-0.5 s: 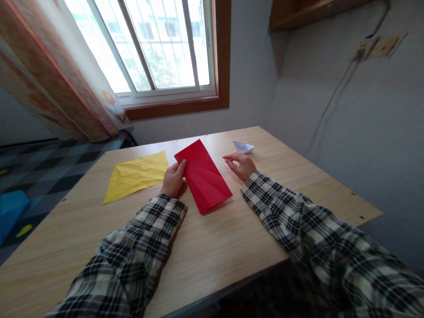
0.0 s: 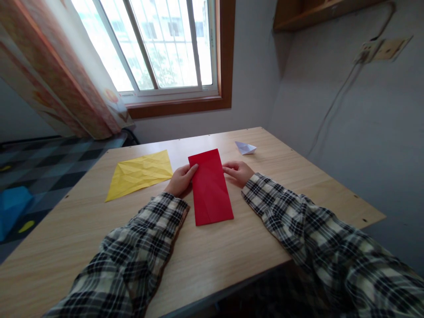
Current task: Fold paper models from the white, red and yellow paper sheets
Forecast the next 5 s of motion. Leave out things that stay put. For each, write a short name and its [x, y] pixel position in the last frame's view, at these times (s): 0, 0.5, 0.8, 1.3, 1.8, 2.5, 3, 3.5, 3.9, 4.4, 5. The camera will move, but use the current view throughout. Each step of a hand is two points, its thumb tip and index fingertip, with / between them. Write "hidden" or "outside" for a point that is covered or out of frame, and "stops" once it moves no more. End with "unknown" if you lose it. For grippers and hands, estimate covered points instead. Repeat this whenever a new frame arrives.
red paper sheet: [210, 185] [215, 193] [216, 196] [209, 196] [203, 199] [207, 194] [204, 190] [212, 190] [217, 197] [216, 197] [215, 202]
left hand: [200, 165]/[203, 170] [206, 172]/[207, 175] [207, 175]/[208, 179] [202, 171]/[202, 159] [196, 168]/[195, 167] [193, 166]/[190, 163] [184, 163]/[182, 160] [184, 165]/[185, 159] [207, 190]/[211, 183] [207, 190]/[210, 181] [207, 190]/[207, 180]
right hand: [220, 169]/[218, 171] [219, 176]/[215, 176] [219, 168]/[216, 175] [217, 175]/[212, 174] [220, 171]/[218, 160] [214, 174]/[213, 179] [224, 165]/[223, 170] [228, 167]/[229, 171] [230, 169]/[229, 173] [229, 174]/[224, 170] [230, 183]/[220, 177]

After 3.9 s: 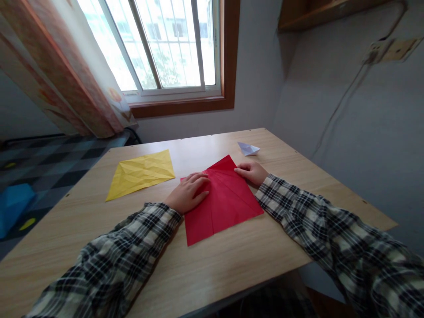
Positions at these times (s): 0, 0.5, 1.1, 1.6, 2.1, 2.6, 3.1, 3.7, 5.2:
red paper sheet: [219, 200] [218, 200] [217, 205] [216, 205] [217, 204] [217, 209] [221, 216] [221, 215] [216, 201]
left hand: [209, 192]/[213, 184] [209, 192]/[213, 183] [209, 191]/[209, 182] [208, 191]/[211, 176] [208, 191]/[214, 181] [210, 196]/[219, 185] [211, 203]/[224, 194] [212, 203]/[226, 199] [208, 189]/[216, 184]
right hand: [233, 171]/[232, 174] [232, 176]/[227, 172] [232, 185]/[222, 179] [231, 185]/[222, 185] [229, 190]/[223, 187] [230, 199]/[218, 182] [228, 196]/[218, 182] [229, 198]/[219, 183] [230, 195]/[229, 177]

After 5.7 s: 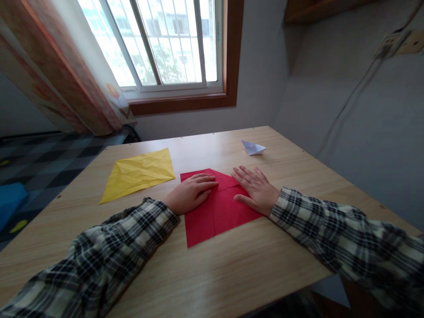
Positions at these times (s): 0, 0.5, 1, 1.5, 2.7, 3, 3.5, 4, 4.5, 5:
left hand: [212, 192]/[221, 186] [211, 191]/[220, 187] [210, 191]/[221, 190] [206, 181]/[211, 173] [201, 179]/[201, 156] [201, 177]/[200, 156] [200, 177]/[201, 172] [204, 180]/[207, 175] [205, 187]/[215, 180] [210, 189]/[217, 184]
right hand: [233, 196]/[231, 174] [231, 204]/[224, 186] unknown

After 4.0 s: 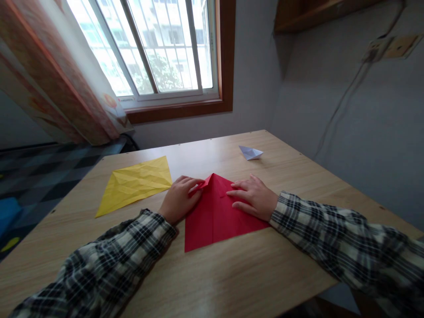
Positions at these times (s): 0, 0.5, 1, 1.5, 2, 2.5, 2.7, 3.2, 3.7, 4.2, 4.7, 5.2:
red paper sheet: [217, 211] [217, 212] [217, 212] [218, 213] [220, 217] [224, 221] [224, 223] [227, 224] [231, 222] [236, 222] stops
left hand: [202, 189]/[205, 184] [204, 196]/[213, 189] [209, 199]/[216, 193] [211, 201]/[217, 193] [212, 205]/[220, 195] [213, 210]/[222, 199] [213, 211]/[222, 200] [211, 202]/[219, 198] [211, 204]/[219, 201] [215, 215]/[219, 196] [215, 224]/[217, 193] [214, 215]/[219, 190]

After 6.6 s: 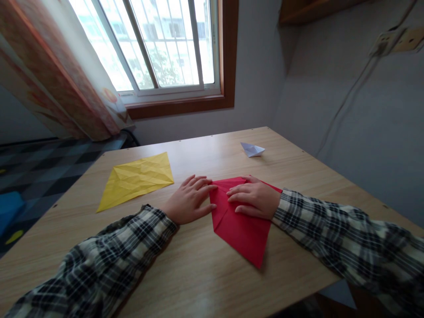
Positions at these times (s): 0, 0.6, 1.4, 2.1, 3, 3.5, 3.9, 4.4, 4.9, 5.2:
red paper sheet: [242, 217] [239, 202] [229, 178] [232, 176] [231, 175] [230, 174] [229, 174] [228, 174] [232, 173] [232, 173]
left hand: [216, 207]/[218, 189] [213, 200]/[212, 189] [210, 196]/[210, 191] [214, 198]/[215, 191] [214, 198]/[212, 197] stops
right hand: [235, 210]/[228, 204] [239, 191]/[234, 191] [235, 207]/[229, 198] [237, 195]/[232, 194] [238, 192]/[232, 192] [241, 188]/[234, 187] [242, 186]/[233, 182] [237, 199]/[232, 193] [236, 202]/[224, 192] [236, 204]/[223, 191]

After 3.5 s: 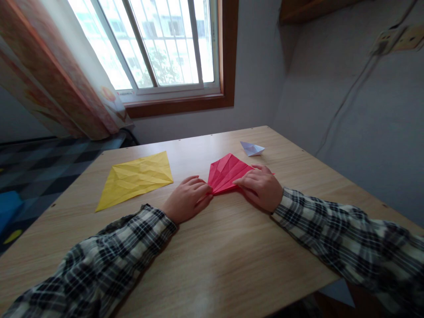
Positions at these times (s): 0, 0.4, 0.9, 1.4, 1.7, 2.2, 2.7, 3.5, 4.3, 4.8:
left hand: [213, 197]/[213, 196] [214, 197]/[212, 198] [213, 196]/[212, 196] [213, 196]/[213, 196] [212, 196]/[214, 196] [212, 197]/[218, 195] [212, 197]/[220, 195] [211, 198]/[222, 194] stops
right hand: [240, 187]/[234, 186] [242, 185]/[233, 181] [236, 198]/[232, 192] [236, 201]/[223, 191] [236, 203]/[223, 190] [235, 204]/[225, 193] [235, 204]/[226, 194] [236, 204]/[226, 194] [235, 203]/[227, 191] [235, 203]/[227, 191]

